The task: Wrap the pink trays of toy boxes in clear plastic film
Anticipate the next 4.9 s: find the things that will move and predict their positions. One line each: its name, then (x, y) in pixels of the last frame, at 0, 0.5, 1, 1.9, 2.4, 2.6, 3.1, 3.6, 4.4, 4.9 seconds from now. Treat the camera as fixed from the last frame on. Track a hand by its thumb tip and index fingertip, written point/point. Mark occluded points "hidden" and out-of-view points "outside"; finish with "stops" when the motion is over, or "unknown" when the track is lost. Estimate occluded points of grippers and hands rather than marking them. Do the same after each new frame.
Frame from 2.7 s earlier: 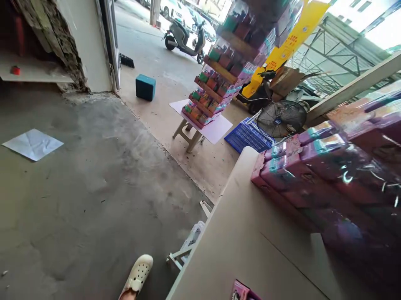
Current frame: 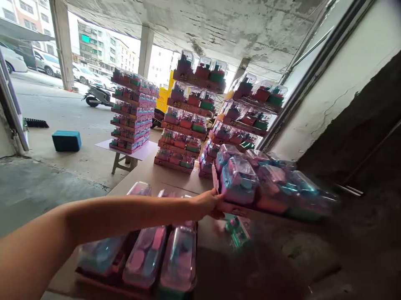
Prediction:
pink tray of toy boxes: (269, 190) (237, 186) (228, 191) stops
green toy box with clear lid: (237, 231) (237, 231) (237, 231) (237, 231) (248, 226) (245, 220) (263, 248) (253, 248) stops
clear plastic film sheet: hidden hidden hidden hidden hidden hidden (245, 217) (252, 177) outside outside
left hand: (230, 193)/(229, 198) (217, 196)/(213, 201) (206, 197)/(203, 196) unknown

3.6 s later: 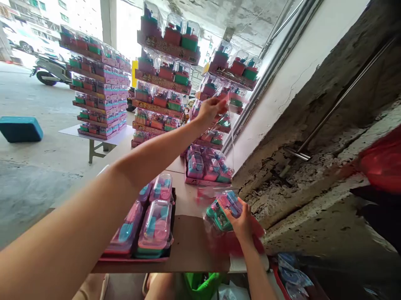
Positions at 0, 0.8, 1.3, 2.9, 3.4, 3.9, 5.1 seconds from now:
clear plastic film sheet: (222, 150) outside outside outside outside outside outside
left hand: (224, 103)/(227, 107) outside outside outside/(212, 268) outside (238, 286)/(232, 289) (220, 288)/outside
right hand: (228, 207)/(237, 199) outside outside unknown

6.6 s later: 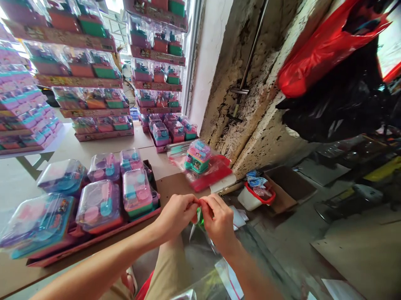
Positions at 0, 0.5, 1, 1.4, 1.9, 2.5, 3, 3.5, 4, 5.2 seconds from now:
clear plastic film sheet: (204, 254) (190, 227) (168, 185) (100, 105) (23, 71) (4, 160) (92, 133) (90, 167) (99, 166) (95, 206)
left hand: (195, 206)/(200, 215) (173, 191)/(174, 198) (164, 133)/(164, 139) (67, 29)/(75, 32) outside/(20, 23) (61, 109)/(77, 120) (29, 97)/(43, 111) (3, 181)/(26, 189) (17, 168)/(28, 177) (55, 192)/(90, 177)

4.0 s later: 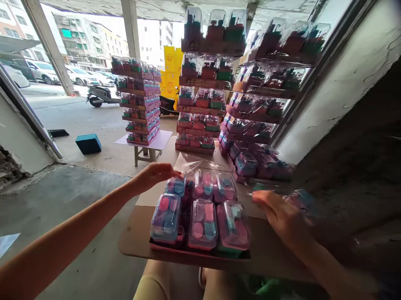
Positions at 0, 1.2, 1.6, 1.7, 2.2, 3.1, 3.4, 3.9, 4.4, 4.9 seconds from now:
green toy box with clear lid: (300, 205) (300, 205) (300, 205) (296, 210) (296, 175) (221, 168) stops
clear plastic film sheet: (213, 187) (208, 228) (201, 218) (202, 216) (204, 220) (200, 235) (207, 240) (200, 229) (201, 229) (201, 226)
left hand: (176, 173)/(174, 179) (201, 208)/(211, 198) (231, 212)/(234, 193) (230, 215)/(233, 194) (228, 212)/(231, 187) (168, 217)/(167, 192) (185, 267)/(192, 231) (153, 255)/(151, 263) (161, 256)/(157, 266) (158, 255)/(156, 259)

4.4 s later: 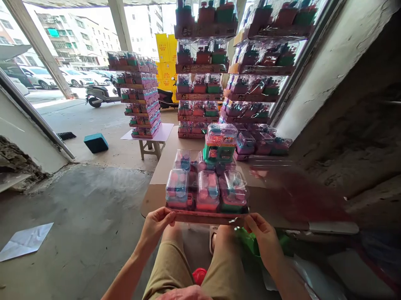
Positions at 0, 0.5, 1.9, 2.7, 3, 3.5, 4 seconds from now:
left hand: (176, 212)/(174, 221) (174, 213)/(173, 217) (172, 211)/(173, 214) (172, 210)/(173, 214) (172, 211)/(173, 214) (172, 211)/(173, 214) (169, 208)/(168, 208)
right hand: (246, 215)/(247, 225) (239, 222)/(239, 225) (235, 216)/(236, 218) stops

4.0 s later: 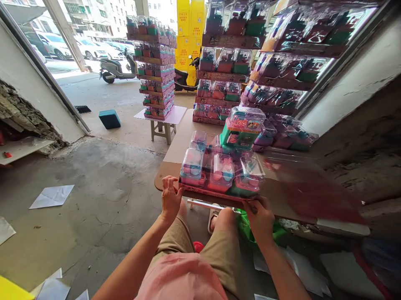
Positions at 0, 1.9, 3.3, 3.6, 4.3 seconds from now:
pink tray of toy boxes: (221, 169) (226, 161) (223, 164) (223, 161) (223, 161)
green toy box with clear lid: (242, 129) (242, 129) (214, 145) (218, 133) (218, 133)
clear plastic film sheet: (221, 174) (230, 161) (225, 152) (225, 144) (223, 169)
left hand: (181, 184)/(180, 184) (222, 197)/(214, 191) unknown
right hand: (244, 201)/(245, 203) (221, 203)/(221, 202) (261, 169)/(252, 171) unknown

